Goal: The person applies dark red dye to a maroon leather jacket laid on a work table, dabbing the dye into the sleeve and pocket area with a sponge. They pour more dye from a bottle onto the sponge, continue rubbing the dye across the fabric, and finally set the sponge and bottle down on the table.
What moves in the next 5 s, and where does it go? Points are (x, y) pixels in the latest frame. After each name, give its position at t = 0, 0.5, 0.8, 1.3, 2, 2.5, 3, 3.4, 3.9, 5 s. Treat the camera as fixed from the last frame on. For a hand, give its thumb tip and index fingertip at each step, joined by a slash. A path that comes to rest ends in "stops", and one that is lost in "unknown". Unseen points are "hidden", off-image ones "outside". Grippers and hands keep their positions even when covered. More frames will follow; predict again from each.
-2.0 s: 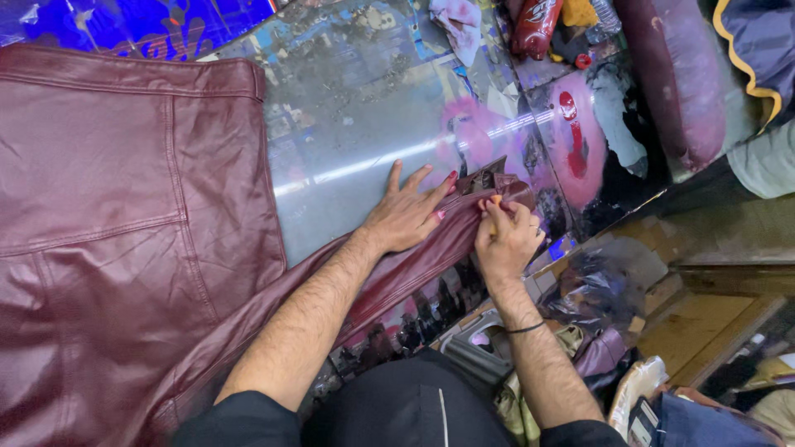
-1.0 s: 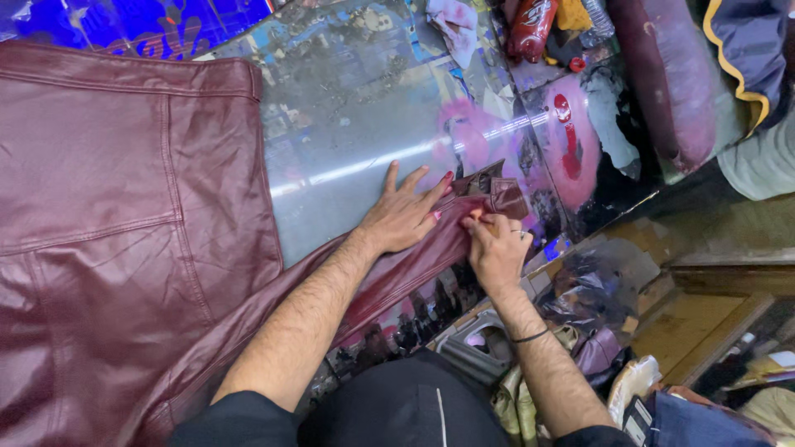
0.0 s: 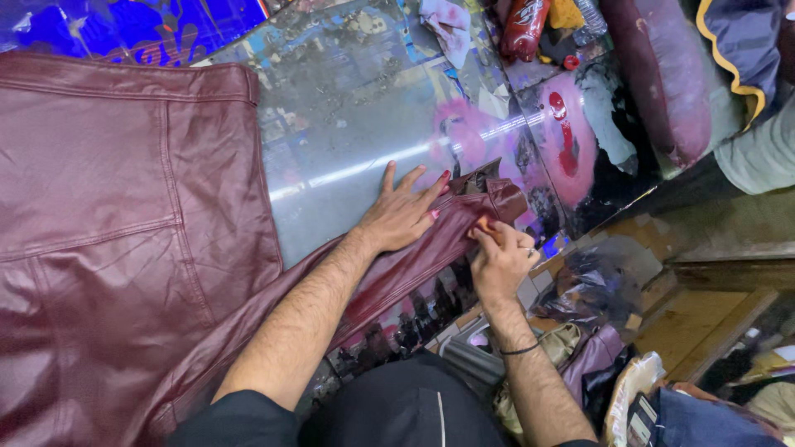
dye-stained orange sponge: (482, 223) (506, 196) (480, 211) (477, 191) (466, 246) (456, 219) (396, 283) (400, 270) (387, 249) (446, 204)
left hand: (433, 216)/(446, 173) (433, 216)/(445, 174) (434, 214)/(447, 169) (436, 214)/(448, 166) (347, 312)/(340, 273) (325, 339)/(302, 287) (341, 341)/(312, 284) (341, 342)/(310, 285) (339, 342)/(309, 285) (337, 327)/(312, 281)
right hand: (477, 246)/(466, 236) (508, 221)/(497, 213) (476, 236)/(470, 224) (466, 212)/(463, 202) (452, 265)/(448, 253) (450, 237)/(445, 229) (421, 290)/(404, 287) (402, 290)/(388, 285) (393, 269)/(380, 260) (442, 230)/(433, 221)

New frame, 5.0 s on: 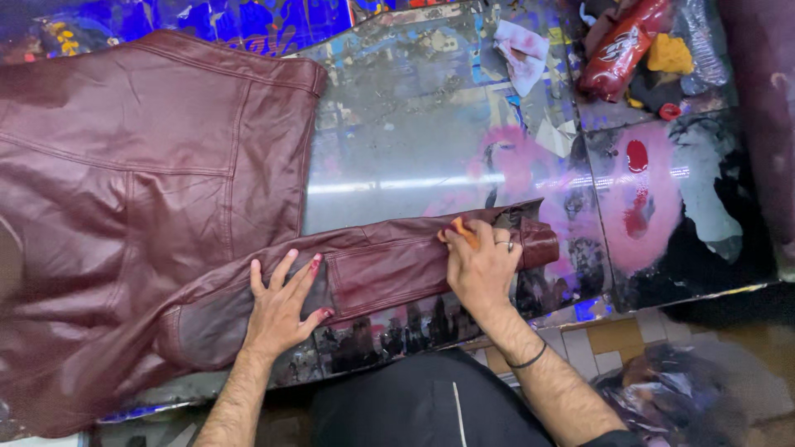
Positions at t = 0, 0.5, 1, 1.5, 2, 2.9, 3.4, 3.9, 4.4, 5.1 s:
dye-stained orange sponge: (462, 228) (629, 230) (425, 248) (657, 230) (653, 179) (500, 256) (406, 303) (380, 324) (364, 358) (337, 327)
left hand: (328, 312)/(316, 262) (328, 309)/(319, 264) (327, 306)/(318, 261) (323, 311)/(314, 269) (325, 309)/(312, 270) (339, 294)/(332, 254) (277, 330)/(285, 300) (242, 350)/(244, 302) (275, 336)/(286, 289) (282, 367)/(308, 317)
right hand: (451, 252)/(443, 242) (614, 244)/(629, 227) (439, 261)/(418, 251) (643, 240)/(664, 221) (641, 195)/(648, 181) unknown

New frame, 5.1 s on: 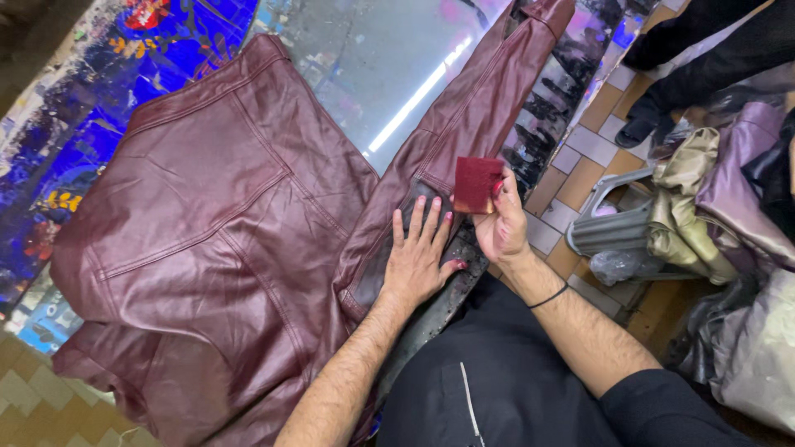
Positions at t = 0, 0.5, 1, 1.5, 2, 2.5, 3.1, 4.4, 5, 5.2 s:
dye-stained orange sponge: (478, 185) (487, 196) (438, 213) (429, 207) (486, 167) (434, 197) (441, 153) (416, 208) (400, 201) (395, 204)
left hand: (463, 264)/(446, 211) (433, 248)/(414, 210) (437, 254)/(393, 207) (439, 255)/(392, 206) (442, 254)/(394, 204) (443, 256)/(391, 203) (441, 251)/(392, 198) (429, 257)/(380, 199) (423, 253)/(373, 201) (425, 251)/(372, 202)
right hand: (502, 191)/(494, 164) (501, 199)/(498, 177) (449, 219)/(440, 213) (443, 217)/(438, 210) (477, 194)/(467, 188) (441, 204)/(435, 205) (437, 174)/(430, 170) (429, 207)/(422, 209) (414, 214)/(402, 207) (405, 215)/(396, 205)

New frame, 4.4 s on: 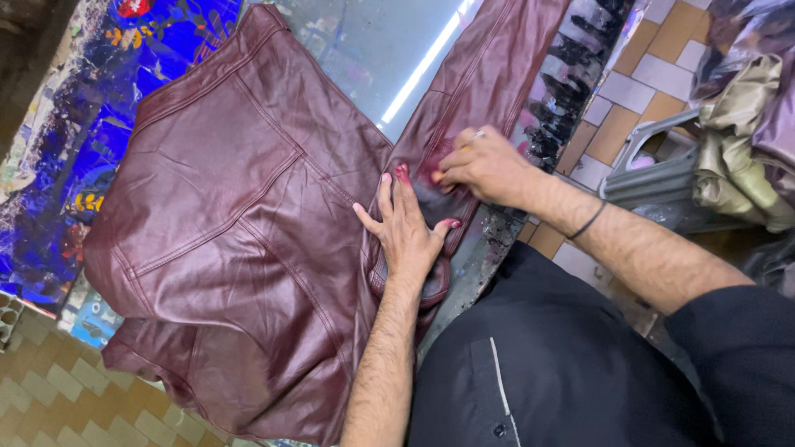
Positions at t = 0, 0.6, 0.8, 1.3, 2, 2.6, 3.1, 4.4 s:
dye-stained orange sponge: (437, 175) (419, 169) (414, 173) (444, 145) (434, 136) (431, 161) (448, 176) (431, 159)
right hand: (451, 173)/(444, 176) (435, 182)/(423, 175) (426, 184)/(415, 174) (450, 161)/(443, 157) (445, 150)/(434, 146) (439, 177)/(428, 177) (459, 193)/(449, 190) (451, 160)/(438, 159)

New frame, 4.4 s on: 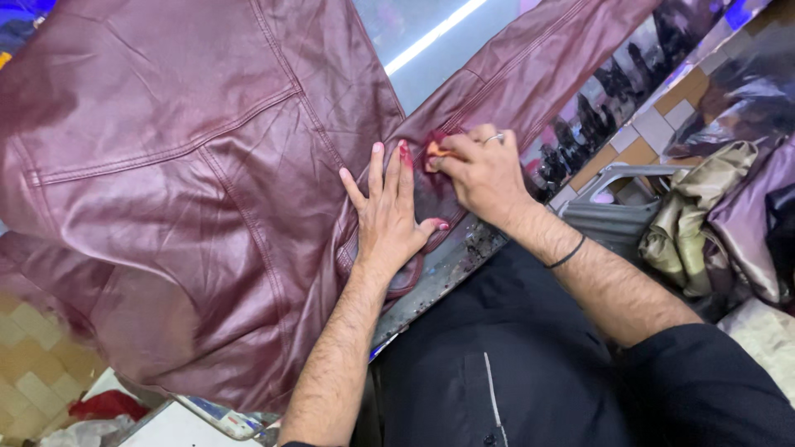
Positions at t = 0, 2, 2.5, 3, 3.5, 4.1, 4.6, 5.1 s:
dye-stained orange sponge: (435, 150) outside outside outside (575, 81) (460, 172) (415, 178) (458, 150)
right hand: (455, 159)/(442, 154) outside outside outside (611, 62)/(583, 61) (457, 197)/(455, 180) (419, 197)/(410, 191) (447, 170)/(443, 162)

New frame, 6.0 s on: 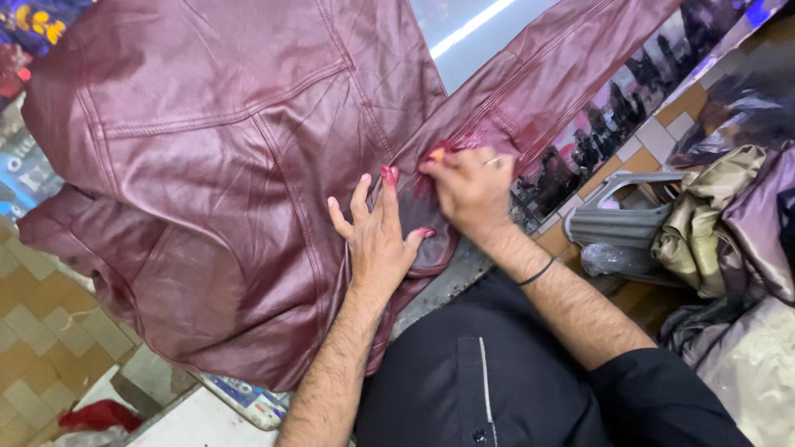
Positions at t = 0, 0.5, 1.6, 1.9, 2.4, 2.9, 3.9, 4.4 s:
dye-stained orange sponge: (434, 158) (514, 145) (472, 206) (474, 190) (439, 174) (471, 126) (490, 191) (512, 147)
left hand: (427, 234)/(387, 170) (445, 240)/(407, 184) (448, 252)/(404, 183) (446, 255)/(399, 183) stops
right hand: (437, 174)/(430, 168) (508, 172)/(516, 156) (486, 217)/(473, 212) (474, 206)/(466, 206) (445, 196)/(435, 190) (476, 143)/(467, 143) (499, 205)/(488, 201) (516, 166)/(502, 163)

